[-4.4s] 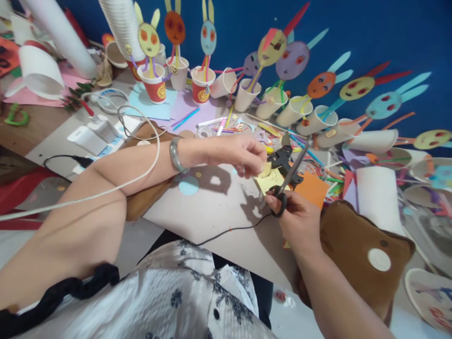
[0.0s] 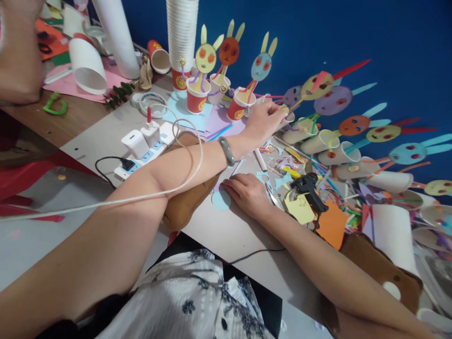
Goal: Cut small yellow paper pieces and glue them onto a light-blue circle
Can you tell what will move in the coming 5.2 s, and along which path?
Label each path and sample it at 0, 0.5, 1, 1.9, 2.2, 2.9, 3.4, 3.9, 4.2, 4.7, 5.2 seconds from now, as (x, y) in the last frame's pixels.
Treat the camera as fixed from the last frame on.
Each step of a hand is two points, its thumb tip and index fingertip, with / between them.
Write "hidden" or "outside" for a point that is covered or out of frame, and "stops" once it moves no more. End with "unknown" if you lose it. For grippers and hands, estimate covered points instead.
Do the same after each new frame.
black-handled scissors: (273, 197) (273, 197) (273, 197) (273, 197) (273, 197) (273, 197) (285, 212) (293, 211) (262, 207) (252, 199) (255, 200)
small round yellow paper piece: hidden (286, 114) (286, 114) (288, 114) (288, 114) (304, 134) (312, 146) (311, 133) (305, 134) (307, 130) (311, 134)
right hand: (224, 185)/(224, 185) (232, 189)/(224, 184) (230, 186)/(224, 179) (233, 175)/(233, 181) (227, 177)/(228, 180) (296, 217)/(302, 223) (282, 224)/(291, 227) (289, 221)/(296, 221) (268, 213)/(269, 210) (258, 204)/(256, 202) (261, 207)/(259, 204)

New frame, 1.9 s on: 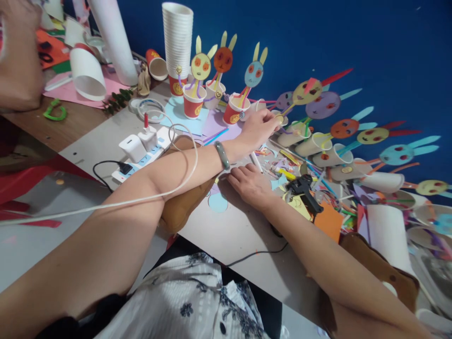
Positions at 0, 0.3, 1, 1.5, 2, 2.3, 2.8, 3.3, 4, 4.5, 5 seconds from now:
black-handled scissors: (268, 198) (268, 198) (268, 198) (280, 213) (287, 212) (257, 209) (248, 201) (250, 202) (271, 209) (262, 209) (257, 208)
small round yellow paper piece: (280, 119) (280, 118) (295, 137) (304, 149) (302, 136) (297, 137) (298, 133) (301, 137) stops
left hand: (277, 121)/(273, 125) (278, 119)/(274, 125) (293, 140)/(290, 142) (302, 149)/(299, 151) (299, 139)/(294, 142) (297, 138)/(293, 141) (294, 134)/(293, 138) (298, 139)/(297, 142) stops
right hand: (230, 178)/(230, 184) (223, 180)/(225, 182) (291, 218)/(297, 224) (278, 226)/(288, 229) (285, 222)/(291, 222) (264, 214)/(264, 212) (254, 206)/(252, 204) (257, 208)/(255, 206) (278, 218)/(280, 215) (270, 216)/(269, 213) (264, 215)/(265, 213)

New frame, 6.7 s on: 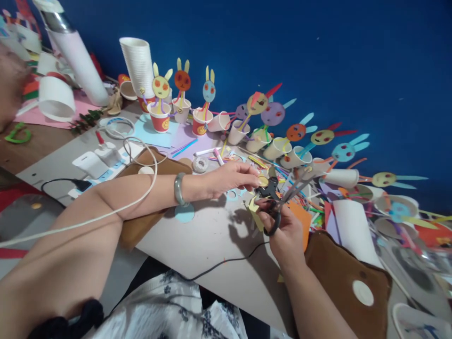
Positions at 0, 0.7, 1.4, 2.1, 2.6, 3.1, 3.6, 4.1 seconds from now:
black-handled scissors: (278, 204) (266, 206) stops
small round yellow paper piece: (263, 181) (265, 187) stops
left hand: (264, 183)/(255, 183) (267, 187)/(257, 188) (271, 192)/(258, 192) (267, 190)/(258, 190) (266, 190)/(257, 189) (264, 189)/(259, 188) (264, 187)/(260, 188) (269, 190)/(259, 190)
right hand: (259, 210)/(259, 207) (250, 223)/(253, 220) (252, 222)/(255, 225) (254, 221)/(258, 226) (254, 223)/(258, 227) stops

